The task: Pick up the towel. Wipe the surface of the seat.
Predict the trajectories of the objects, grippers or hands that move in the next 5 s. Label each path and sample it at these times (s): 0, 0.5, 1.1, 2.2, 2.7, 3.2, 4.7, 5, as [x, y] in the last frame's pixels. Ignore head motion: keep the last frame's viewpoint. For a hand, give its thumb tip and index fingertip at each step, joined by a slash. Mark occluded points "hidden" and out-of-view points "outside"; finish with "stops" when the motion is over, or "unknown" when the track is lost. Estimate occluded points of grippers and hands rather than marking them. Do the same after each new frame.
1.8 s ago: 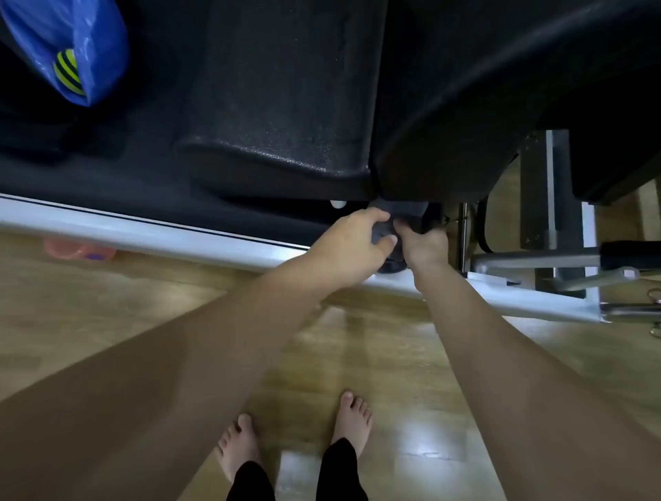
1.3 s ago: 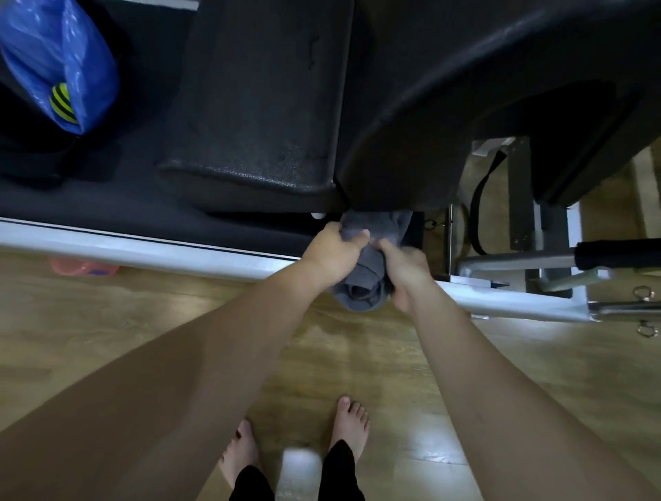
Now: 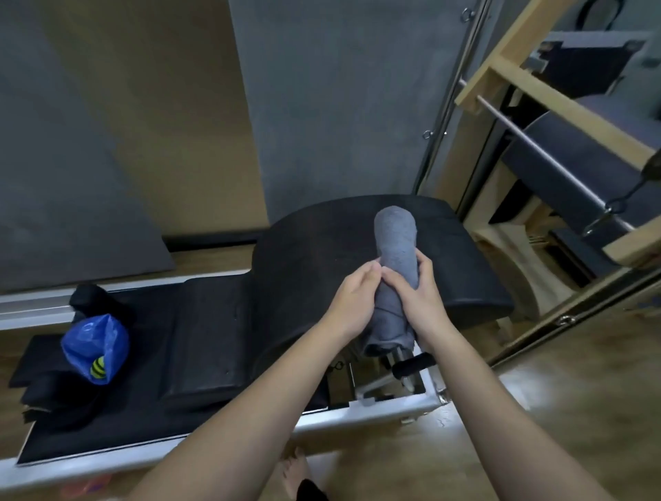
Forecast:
gray towel: [393, 274] [409, 248] [459, 249] [468, 249] [389, 241] [441, 227] [420, 219] [457, 221]
left hand: [377, 263]/[389, 259] [391, 301]/[383, 295] [385, 314]/[374, 302] [385, 314]/[370, 306] [385, 313]/[370, 304] [386, 313]/[371, 305] [418, 311]/[399, 297] [420, 310]/[401, 297]
right hand: [381, 267]/[406, 249] [398, 267]/[415, 228] [452, 250]/[466, 228] [453, 244]/[473, 228] [385, 257]/[383, 224] [423, 229]/[437, 209] [412, 227]/[414, 201] [448, 217]/[460, 202]

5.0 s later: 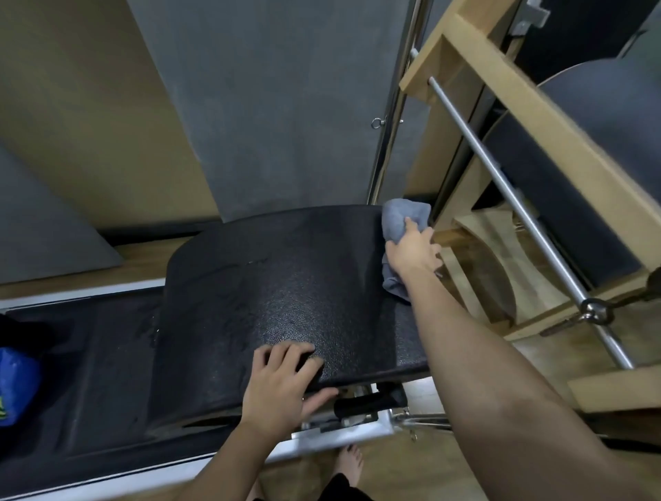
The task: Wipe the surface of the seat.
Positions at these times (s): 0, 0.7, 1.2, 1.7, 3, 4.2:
gray towel: [405, 246] [387, 260] [339, 287] [435, 290] [354, 326] [432, 338]
left hand: [334, 386]/[314, 364] [332, 389]/[313, 367] [332, 387]/[312, 367] [333, 389]/[314, 367] [328, 389]/[308, 371] [353, 385]/[350, 373]
right hand: [393, 242]/[410, 220] [374, 269]/[386, 237] [323, 310]/[329, 266] [419, 288]/[442, 266] [334, 345]/[351, 300] [416, 330]/[447, 306]

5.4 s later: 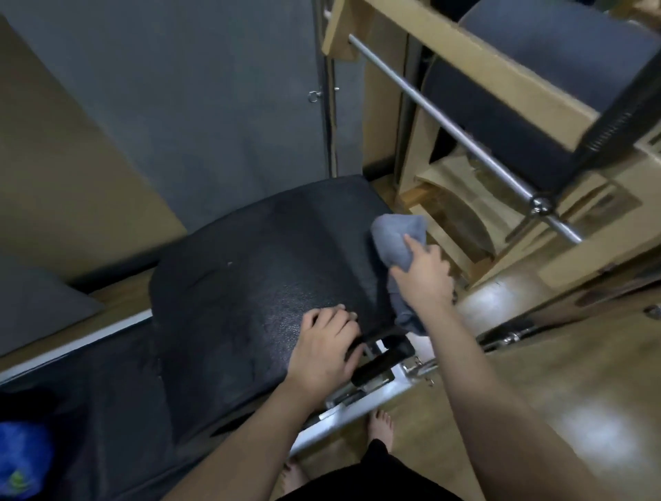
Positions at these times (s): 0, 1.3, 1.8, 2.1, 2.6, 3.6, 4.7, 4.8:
gray towel: [406, 267] [330, 226] [331, 201] [327, 201] [331, 198] [393, 200] [270, 226] [251, 261]
left hand: [363, 346]/[353, 336] [362, 318]/[341, 296] [365, 319]/[342, 296] [358, 307]/[340, 297] [353, 293]/[339, 276] [352, 293]/[338, 276] [344, 366]/[344, 343] [339, 362]/[343, 342]
right hand: [397, 265]/[409, 233] [324, 232]/[320, 198] [315, 214]/[322, 181] [320, 207]/[319, 177] [319, 207]/[322, 175] [383, 190]/[398, 176] [265, 246]/[251, 211] [252, 287]/[224, 255]

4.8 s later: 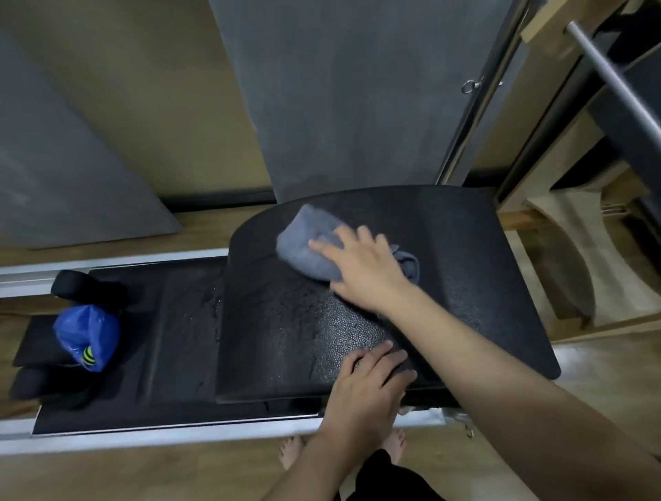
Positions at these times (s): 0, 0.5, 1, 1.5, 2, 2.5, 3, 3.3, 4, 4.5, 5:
gray towel: [339, 253] [357, 207] [325, 261] [316, 303] [349, 227] [318, 338] [342, 265] [330, 322] [321, 342] [372, 218] [333, 283]
left hand: [401, 397]/[412, 376] [389, 389]/[399, 374] [354, 396]/[359, 386] [314, 397]/[291, 376] [313, 392]/[290, 379] [312, 393]/[289, 381] [313, 391]/[290, 376] [312, 392]/[290, 377] [309, 389]/[285, 380] [288, 372]/[284, 370] [276, 340]/[274, 338]
right hand: [332, 281]/[314, 238] [346, 222]/[343, 186] [327, 280]/[307, 241] [318, 334]/[294, 288] [339, 245]/[336, 205] [318, 377]/[303, 324] [331, 287]/[326, 241] [329, 358]/[317, 307] [314, 378]/[309, 327] [358, 226]/[363, 190] [334, 311]/[317, 265]

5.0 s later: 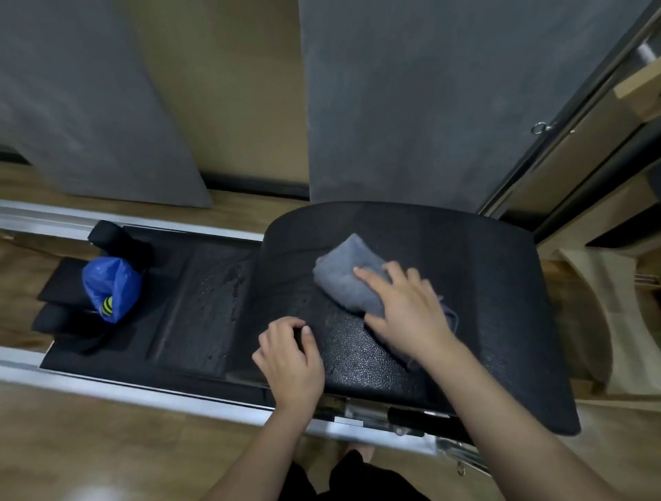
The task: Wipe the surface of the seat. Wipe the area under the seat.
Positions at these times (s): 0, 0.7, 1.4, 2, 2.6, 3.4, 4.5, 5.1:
gray towel: [372, 289] [309, 309] [290, 313] [311, 234] [302, 231] [285, 238] [260, 250] [258, 253]
left hand: [305, 331]/[304, 328] [284, 338]/[286, 341] [237, 344]/[242, 340] [247, 366]/[239, 349] [232, 365]/[227, 351] [226, 364]/[226, 350] [216, 368]/[221, 359] [205, 360]/[222, 353]
right hand: [368, 316]/[360, 269] [310, 335]/[289, 296] [293, 346]/[268, 306] [307, 249]/[290, 222] [297, 242]/[283, 215] [276, 246]/[265, 227] [253, 266]/[241, 246] [248, 265]/[243, 250]

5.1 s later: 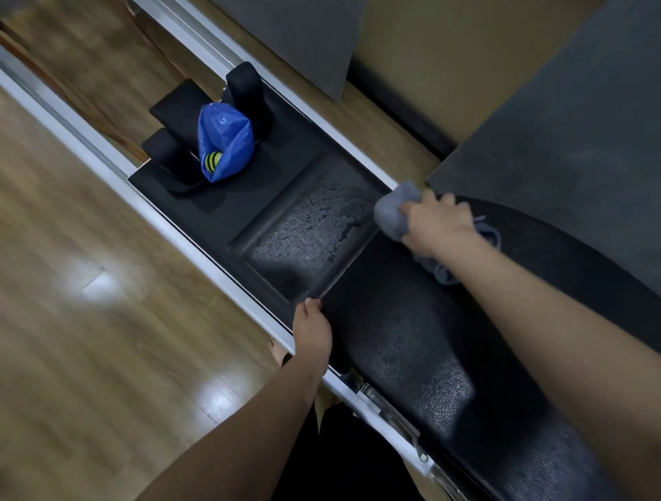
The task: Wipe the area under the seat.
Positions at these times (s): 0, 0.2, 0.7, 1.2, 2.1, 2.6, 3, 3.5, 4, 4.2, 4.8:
gray towel: [426, 229] [420, 225] [371, 275] [367, 279] [354, 270] [395, 230] [337, 278] [313, 260] [352, 219] [364, 204] [331, 232]
left hand: [306, 303]/[322, 302] [303, 301]/[320, 300] [302, 281]/[312, 290] [298, 256]/[308, 265] [297, 215]/[304, 213] [294, 225]/[302, 222] [303, 219]/[317, 213] [321, 189]/[333, 169] [331, 167]/[331, 146] [332, 167]/[331, 146] [333, 172]/[331, 146]
right hand: [409, 237]/[407, 211] [405, 240]/[400, 213] [355, 284]/[348, 254] [347, 289]/[340, 261] [334, 265]/[342, 247] [377, 230]/[388, 214] [322, 270]/[336, 255] [290, 260]/[323, 254] [336, 214]/[366, 209] [349, 196]/[379, 191] [313, 233]/[343, 225]

